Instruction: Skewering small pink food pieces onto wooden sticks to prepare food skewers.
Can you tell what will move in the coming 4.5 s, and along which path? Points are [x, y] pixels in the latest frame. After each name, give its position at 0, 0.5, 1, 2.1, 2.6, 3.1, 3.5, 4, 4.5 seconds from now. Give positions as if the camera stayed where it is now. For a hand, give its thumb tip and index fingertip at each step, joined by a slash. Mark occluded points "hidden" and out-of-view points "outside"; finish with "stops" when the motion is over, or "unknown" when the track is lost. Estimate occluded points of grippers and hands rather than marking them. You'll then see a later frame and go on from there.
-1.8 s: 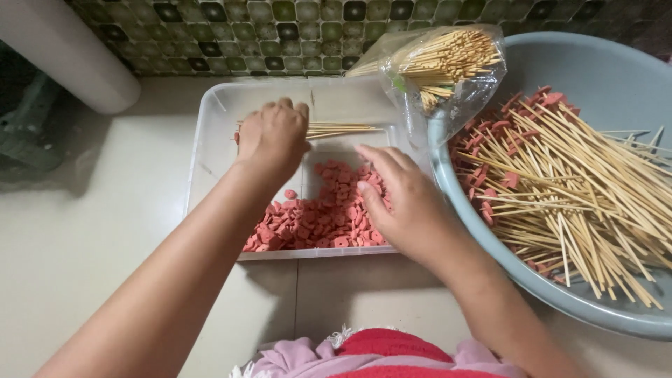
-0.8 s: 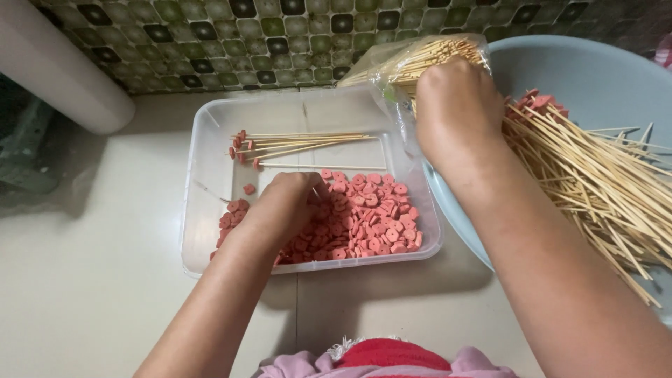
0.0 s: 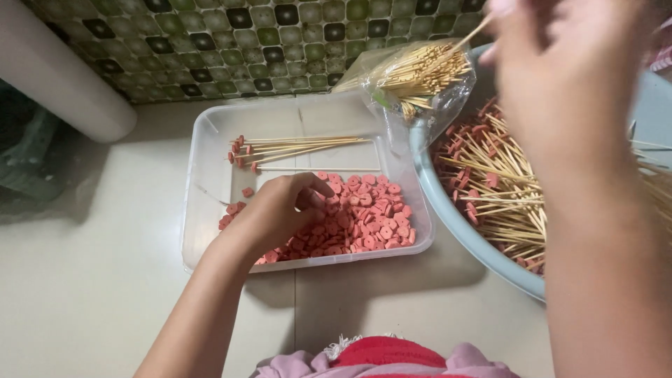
wooden skewer: [452, 50] [460, 111] [386, 203] [309, 150] [315, 153] [307, 174] stops
left hand: [312, 214]/[328, 200] [310, 164]/[329, 168] [329, 201]/[334, 194] [326, 241]/[329, 232] [318, 206]/[326, 206] [260, 157]/[258, 150] [255, 152]/[253, 144] stops
right hand: outside [586, 42]/[575, 45] [411, 221]/[404, 235] [363, 186]/[349, 190] [368, 189]/[345, 177] [358, 199]/[332, 181] stops

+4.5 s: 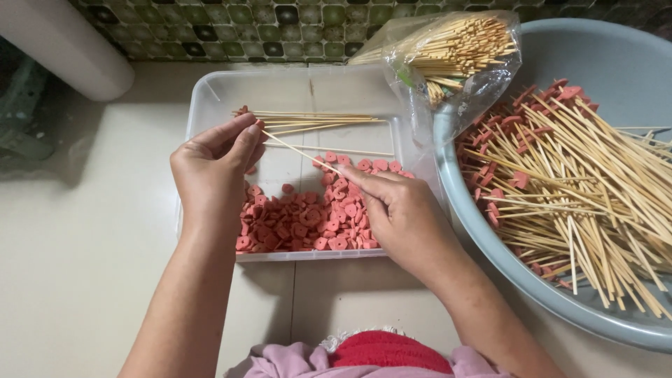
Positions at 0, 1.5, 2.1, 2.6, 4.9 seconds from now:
wooden skewer with pink piece: [326, 149] [326, 149] [326, 149] [322, 125] hidden
wooden skewer: [317, 161] [323, 163] [305, 154] [313, 114] hidden
pink food piece: [259, 125] [274, 139] hidden hidden hidden
left hand: [259, 128]/[254, 115] [280, 137]/[266, 120] [274, 154]/[274, 161] [266, 129]/[269, 131] [285, 135]/[289, 141]
right hand: [369, 196]/[338, 173] [371, 193]/[340, 168] [359, 189]/[354, 150] [357, 192]/[351, 156] outside

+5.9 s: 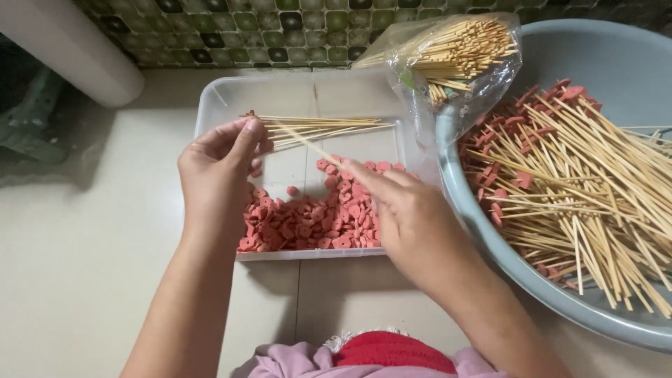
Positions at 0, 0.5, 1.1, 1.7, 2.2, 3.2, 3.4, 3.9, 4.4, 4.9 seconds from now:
wooden skewer: [328, 156] [326, 155] [323, 165] [328, 171] [329, 159] [320, 137] [320, 137] [320, 137] [320, 137] hidden
wooden skewer: hidden hidden hidden hidden hidden hidden hidden [460, 76] [579, 69] [322, 149]
pink food piece: [255, 124] [262, 128] [271, 134] hidden hidden [257, 155] [257, 155] [257, 155] [257, 155] hidden
left hand: [256, 122]/[260, 127] [262, 130]/[265, 127] [275, 135]/[272, 131] [315, 164]/[313, 163] [263, 160]/[267, 160] [315, 216]/[324, 209] [307, 216]/[318, 214] [314, 211]/[315, 208] [316, 190]/[320, 183] [293, 163]/[302, 157]
right hand: [384, 205]/[346, 156] [376, 193]/[345, 161] [376, 201]/[340, 166] [374, 198]/[341, 169] [364, 196]/[355, 159] [467, 96]/[464, 83] [454, 91]/[455, 96] [498, 74]/[490, 85] [590, 35]/[571, 52] [347, 191]/[336, 184]

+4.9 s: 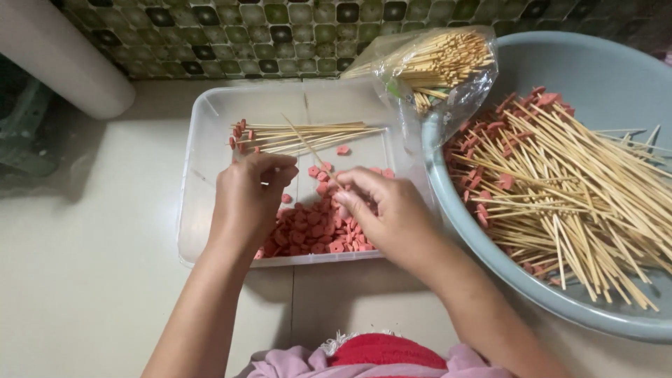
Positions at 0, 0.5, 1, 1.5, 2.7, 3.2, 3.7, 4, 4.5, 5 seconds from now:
wooden skewer: [315, 155] [314, 170] [314, 175] [318, 174] [323, 173] [330, 183] [306, 172] [299, 158] [294, 155] [293, 157]
left hand: [287, 171]/[295, 165] [275, 155]/[277, 147] [263, 148]/[265, 140] [280, 157]/[279, 149] [275, 151]/[283, 148] [316, 182]/[314, 181] [269, 170]/[262, 166] [262, 147]/[259, 153] [264, 150]/[262, 149] [263, 145]/[265, 149]
right hand: [340, 196]/[329, 189] [355, 196]/[331, 180] [355, 201]/[333, 181] [350, 198]/[328, 177] [359, 197]/[334, 176] [365, 198]/[338, 178] [360, 185]/[336, 157] [436, 73]/[427, 68] [419, 116]/[428, 119] [431, 111]/[439, 111]

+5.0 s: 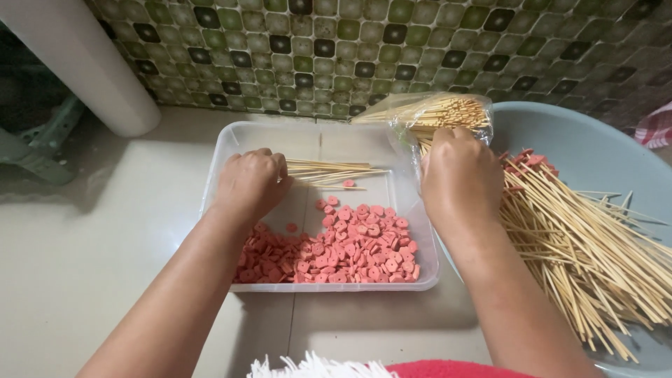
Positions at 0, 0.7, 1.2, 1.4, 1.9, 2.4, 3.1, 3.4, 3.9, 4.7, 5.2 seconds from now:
wooden skewer: hidden [543, 103] [530, 110] [477, 136] [375, 192] [324, 180] [317, 177] [318, 175] [322, 164] [328, 187] [333, 192]
left hand: [277, 174]/[278, 178] [284, 171]/[279, 175] [332, 150]/[335, 152] [332, 126]/[371, 149] [324, 186]/[325, 183] [299, 212]/[295, 200] [325, 251]/[320, 238] [309, 245]/[304, 241] [311, 217]/[314, 208] [278, 160]/[275, 157] [287, 176]/[287, 165]
right hand: [436, 159]/[442, 160] [656, 88]/[620, 89] outside/[640, 96] [593, 118]/[604, 119] [440, 193]/[425, 197] [373, 206]/[354, 197] [372, 209]/[354, 203] [373, 208]/[355, 202] [379, 203]/[357, 189] [378, 218]/[349, 197] [379, 219]/[351, 200]

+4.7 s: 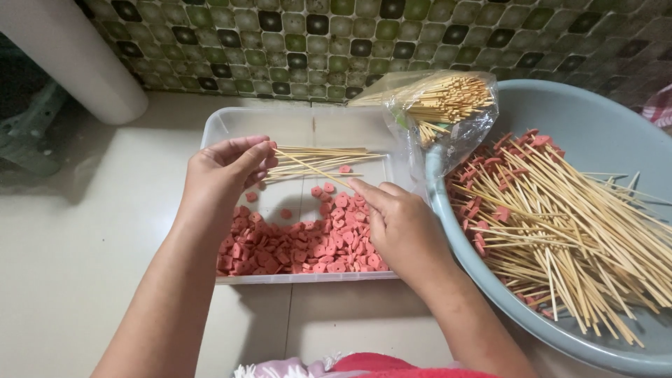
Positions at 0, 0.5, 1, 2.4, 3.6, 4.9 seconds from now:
wooden skewer: [323, 174] [329, 179] [330, 180] [312, 172] [306, 177] [306, 177]
pink food piece: [272, 145] [279, 157] [284, 158] hidden hidden hidden
left hand: [270, 146]/[267, 143] [280, 164]/[280, 151] [284, 166]/[280, 152] [261, 167]/[250, 163] [302, 231]/[301, 227] [287, 236]/[302, 223]
right hand: [376, 206]/[346, 184] [377, 206]/[348, 188] [376, 202]/[350, 184] [370, 198]/[362, 165] [434, 144]/[439, 150] [666, 39]/[611, 34]

